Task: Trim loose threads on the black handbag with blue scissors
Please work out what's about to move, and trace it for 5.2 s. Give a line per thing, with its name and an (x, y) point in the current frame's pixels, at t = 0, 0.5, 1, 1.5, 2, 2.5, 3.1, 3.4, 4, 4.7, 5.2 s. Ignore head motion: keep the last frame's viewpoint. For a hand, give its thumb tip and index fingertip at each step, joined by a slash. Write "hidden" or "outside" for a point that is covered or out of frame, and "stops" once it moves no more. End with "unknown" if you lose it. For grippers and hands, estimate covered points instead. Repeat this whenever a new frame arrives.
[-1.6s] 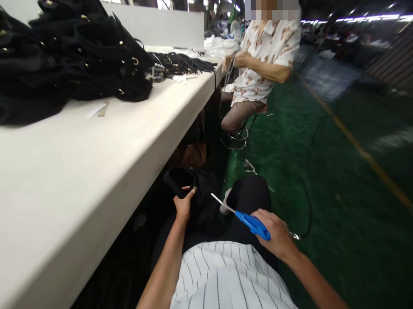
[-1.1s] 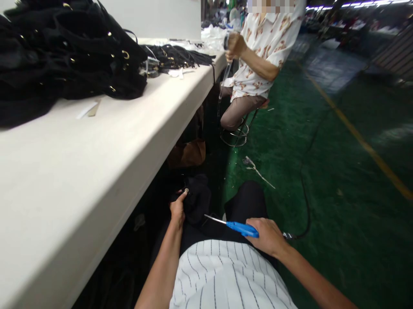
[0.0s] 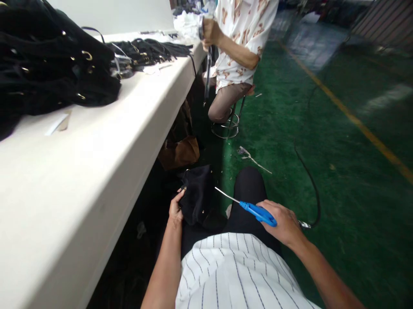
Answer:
blue air blow gun: (258, 213) (278, 206) (243, 244) (249, 201) (247, 215) (247, 223) (259, 186) (256, 202) (238, 209) (226, 208) (231, 185)
black handbag: (196, 196) (191, 195) (190, 194) (191, 193) (192, 196) (193, 196) (189, 190) (191, 211) (187, 216) stops
left hand: (185, 192)/(182, 189) (182, 194)/(181, 187) (179, 194)/(179, 188) (179, 193)/(180, 189) (184, 190)/(180, 188) (186, 190)/(181, 188) (187, 198)/(185, 192) (202, 228)/(204, 229) (205, 234)/(205, 234) (211, 232)/(207, 236) (210, 232)/(207, 234)
right hand: (264, 216)/(257, 210) (279, 209)/(273, 205) (254, 240)/(249, 235) (252, 209)/(254, 212) (254, 214)/(256, 218) (255, 217)/(258, 221) (262, 192)/(266, 196) (258, 205)/(262, 207) (243, 209)/(246, 212) (232, 203)/(232, 205) (233, 189)/(239, 192)

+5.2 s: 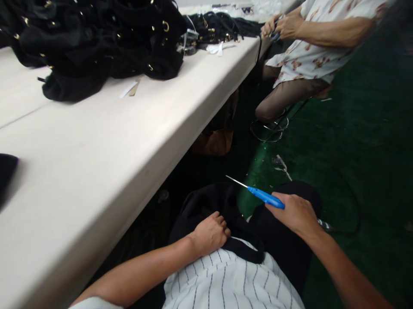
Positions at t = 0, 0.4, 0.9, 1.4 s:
blue air blow gun: (266, 198) (276, 230) (277, 242) (280, 249)
left hand: (227, 233)/(223, 234) (217, 232)/(221, 229) stops
right hand: (267, 203)/(273, 210) (283, 233)/(288, 239) (288, 241)/(291, 247) (292, 246)/(298, 252)

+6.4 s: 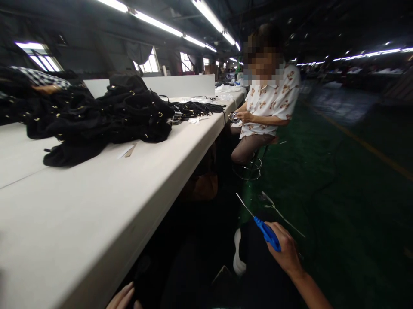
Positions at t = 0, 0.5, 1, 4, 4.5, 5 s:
blue air blow gun: (267, 233) (261, 217) hidden (239, 211) stops
brown tote bag: (202, 188) (202, 188) (203, 186) hidden hidden (194, 191)
right hand: (268, 236)/(263, 223) (264, 222)/(261, 215) unknown

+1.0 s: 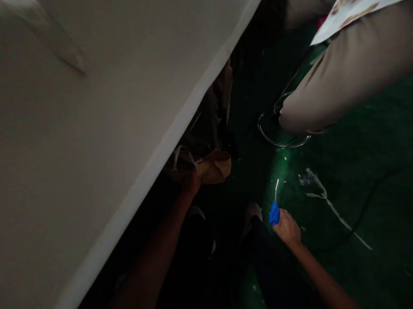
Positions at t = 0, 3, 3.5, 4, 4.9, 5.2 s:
blue air blow gun: hidden (262, 200) (263, 199) (262, 200) (275, 219) (275, 219)
brown tote bag: (203, 167) hidden hidden (189, 177) (196, 180) (196, 180)

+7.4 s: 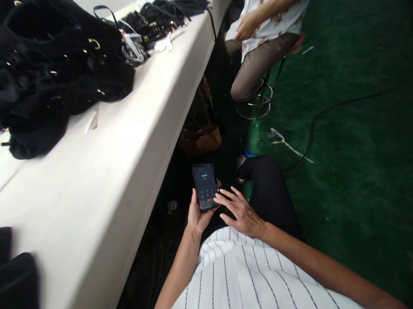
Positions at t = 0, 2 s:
black smartphone: (206, 187) (75, 207)
left hand: (197, 189)/(210, 187) (45, 215)/(81, 195)
right hand: (222, 215)/(214, 198) (239, 190)/(238, 180)

